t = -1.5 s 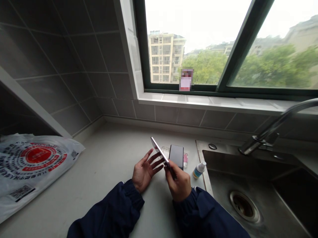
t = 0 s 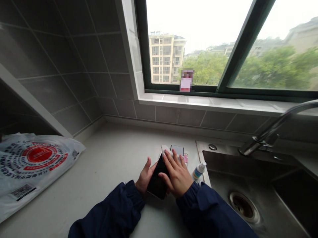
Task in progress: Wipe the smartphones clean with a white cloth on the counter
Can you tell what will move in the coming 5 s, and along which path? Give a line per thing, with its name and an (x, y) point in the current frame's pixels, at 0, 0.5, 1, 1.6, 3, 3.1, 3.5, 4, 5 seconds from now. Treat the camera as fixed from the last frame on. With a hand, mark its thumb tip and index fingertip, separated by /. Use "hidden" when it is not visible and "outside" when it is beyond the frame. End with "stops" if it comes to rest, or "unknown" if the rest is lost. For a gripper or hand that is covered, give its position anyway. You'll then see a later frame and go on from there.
pink smartphone: (159, 177) (156, 165) (157, 167) (158, 178) (161, 168) (162, 170) (157, 177) (158, 170) (157, 178)
white cloth: (165, 153) (149, 173) (156, 168) (166, 157) (153, 174) (154, 171) (164, 164) (167, 164) (163, 159)
left hand: (151, 157)/(166, 155) (144, 154)/(162, 157) (146, 154)/(163, 154) (152, 157)/(168, 155) (147, 155)/(166, 155) (149, 155)/(167, 155) (150, 156)/(167, 155) (147, 155)/(163, 153) (151, 158)/(168, 156)
right hand: (161, 172)/(162, 154) (145, 210)/(143, 181) (150, 201)/(152, 172) (159, 177)/(164, 155) (149, 206)/(147, 178) (150, 201)/(148, 174) (159, 179)/(162, 158) (153, 191)/(161, 168) (159, 176)/(163, 157)

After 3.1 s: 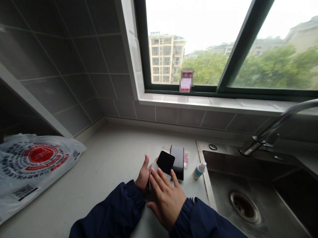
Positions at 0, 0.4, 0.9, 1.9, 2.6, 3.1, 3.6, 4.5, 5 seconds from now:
pink smartphone: (162, 170) (157, 177) (158, 170) (158, 178) (159, 167) (157, 166) (158, 170) (158, 165) (158, 166)
white cloth: (154, 171) (164, 164) (167, 164) (163, 159) (153, 173) (153, 173) (165, 162) (157, 170) (153, 174)
left hand: (149, 155)/(167, 156) (150, 157)/(167, 155) (148, 155)/(163, 153) (151, 158)/(168, 156) (145, 154)/(160, 153) (145, 155)/(161, 155) (147, 155)/(163, 153) (144, 155)/(161, 154) (145, 155)/(161, 155)
right hand: (151, 201)/(149, 174) (159, 179)/(163, 158) (153, 191)/(162, 168) (159, 176)/(163, 157) (148, 205)/(145, 178) (152, 204)/(146, 180) (157, 184)/(161, 163) unknown

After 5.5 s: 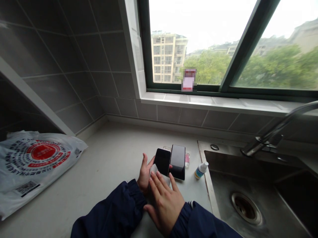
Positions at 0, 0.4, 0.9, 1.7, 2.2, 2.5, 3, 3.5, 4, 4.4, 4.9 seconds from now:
pink smartphone: (160, 166) (161, 166) (162, 170) (161, 175) (163, 174) (163, 170) (160, 167) (162, 167) (160, 177) (162, 169) (160, 166)
white cloth: (155, 172) (155, 170) (158, 164) (165, 156) (164, 159) (161, 162) (155, 173) (157, 169) (165, 159) (159, 163) (155, 174)
left hand: (146, 154)/(163, 155) (147, 154)/(163, 154) (149, 155)/(165, 156) (152, 157)/(168, 155) (152, 157)/(167, 156) (149, 155)/(165, 157) (147, 153)/(163, 154) (148, 155)/(163, 154) (154, 159)/(170, 154) (149, 156)/(163, 155) (146, 153)/(162, 154)

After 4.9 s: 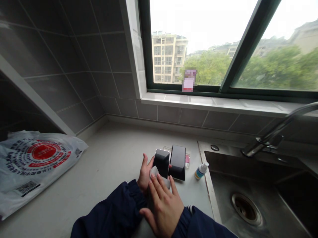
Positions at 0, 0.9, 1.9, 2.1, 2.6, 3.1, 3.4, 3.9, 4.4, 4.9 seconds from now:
pink smartphone: (160, 167) (164, 170) (160, 166) (161, 166) (163, 174) (158, 167) (155, 163) (159, 176) (157, 167) (157, 166)
white cloth: (155, 174) (162, 162) (155, 174) (155, 174) (164, 158) (160, 165) (156, 169) (170, 176) (177, 172) (186, 183)
left hand: (146, 154)/(162, 154) (150, 156)/(164, 156) (146, 154)/(162, 153) (147, 154)/(162, 154) (151, 158)/(167, 155) (146, 154)/(162, 152) (144, 153)/(159, 151) (150, 155)/(167, 154) (146, 152)/(163, 153) (154, 154)/(165, 155)
right hand: (142, 212)/(147, 181) (153, 188)/(157, 166) (143, 211)/(146, 180) (143, 212)/(147, 182) (158, 181)/(160, 160) (151, 192)/(154, 168) (150, 198)/(151, 174) (172, 164)/(168, 154) (180, 176)/(176, 174) (180, 178)/(184, 172)

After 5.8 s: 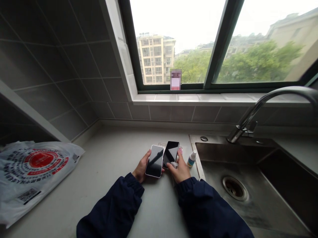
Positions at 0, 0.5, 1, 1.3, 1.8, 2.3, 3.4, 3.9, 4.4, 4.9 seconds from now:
pink smartphone: (155, 161) (154, 155) (158, 151) (161, 150) (156, 150) (152, 149) (154, 148) stops
large black smartphone: (171, 155) (175, 159) (177, 159) (176, 160) (176, 160) (177, 160) (175, 161) stops
white cloth: (174, 165) (178, 185) stops
left hand: (152, 151)/(162, 156) (152, 147)/(156, 147) unknown
right hand: (169, 162)/(177, 149) (182, 166)/(179, 160) (183, 168)/(179, 165) stops

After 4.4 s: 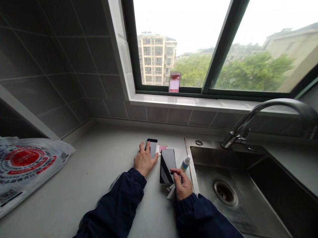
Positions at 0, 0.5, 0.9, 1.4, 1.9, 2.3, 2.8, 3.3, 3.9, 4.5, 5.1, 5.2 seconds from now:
large black smartphone: (168, 166) (167, 165) (167, 164) (160, 169) (159, 171) (160, 173) (161, 172) (162, 168) (161, 176) (160, 177) (161, 169) (160, 169)
white cloth: (171, 191) (171, 191) (170, 192) (167, 197) (173, 185) (171, 172) (158, 178) (160, 162) (164, 155) (162, 157) (152, 170) (150, 176)
left hand: (157, 152)/(149, 142) (154, 151)/(147, 143) (156, 158)/(155, 149) (150, 156)/(165, 156) (152, 157)/(165, 158) (156, 159)/(167, 158) (154, 157)/(166, 157) (153, 157)/(168, 160) (157, 159)/(168, 157) (157, 159)/(169, 157) (148, 155)/(167, 161) (147, 155)/(165, 159)
right hand: (175, 171)/(171, 170) (175, 171)/(171, 170) (175, 172)/(170, 171) (166, 178)/(162, 177) (173, 176)/(173, 166) (176, 177)/(171, 168) (164, 170)/(157, 166) (154, 186)/(153, 168) (161, 177)/(163, 159) (157, 178)/(161, 159) (151, 193)/(148, 178) (151, 198)/(145, 185)

